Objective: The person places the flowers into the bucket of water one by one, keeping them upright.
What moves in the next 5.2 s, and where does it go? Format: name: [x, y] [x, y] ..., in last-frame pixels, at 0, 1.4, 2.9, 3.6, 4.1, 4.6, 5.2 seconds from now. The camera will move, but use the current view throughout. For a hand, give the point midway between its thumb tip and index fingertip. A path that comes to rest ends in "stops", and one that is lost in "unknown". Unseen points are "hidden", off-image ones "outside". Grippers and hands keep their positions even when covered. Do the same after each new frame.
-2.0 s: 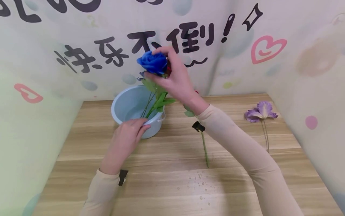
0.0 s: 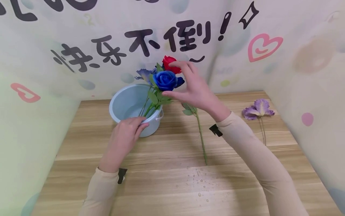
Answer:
purple iris: [259, 110] [254, 111] [230, 18] [179, 29] [155, 65] [147, 91] [148, 98]
right hand: [166, 79] [257, 114] [224, 18] [179, 27] [157, 62] [150, 87] [150, 96]

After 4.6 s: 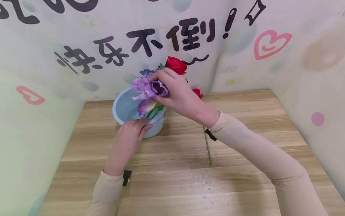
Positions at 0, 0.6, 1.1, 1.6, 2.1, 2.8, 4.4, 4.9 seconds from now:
purple iris: [149, 92] [150, 99] [156, 98] [163, 107] stops
right hand: [152, 88] [152, 97] [161, 99] [170, 100] [201, 96] [201, 113] unknown

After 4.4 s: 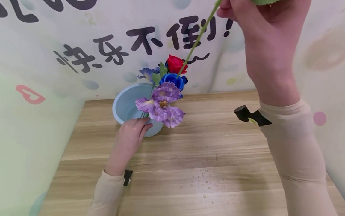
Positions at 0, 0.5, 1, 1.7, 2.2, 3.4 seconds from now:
open red rose: hidden hidden [175, 14] [155, 61] [164, 74] [168, 86]

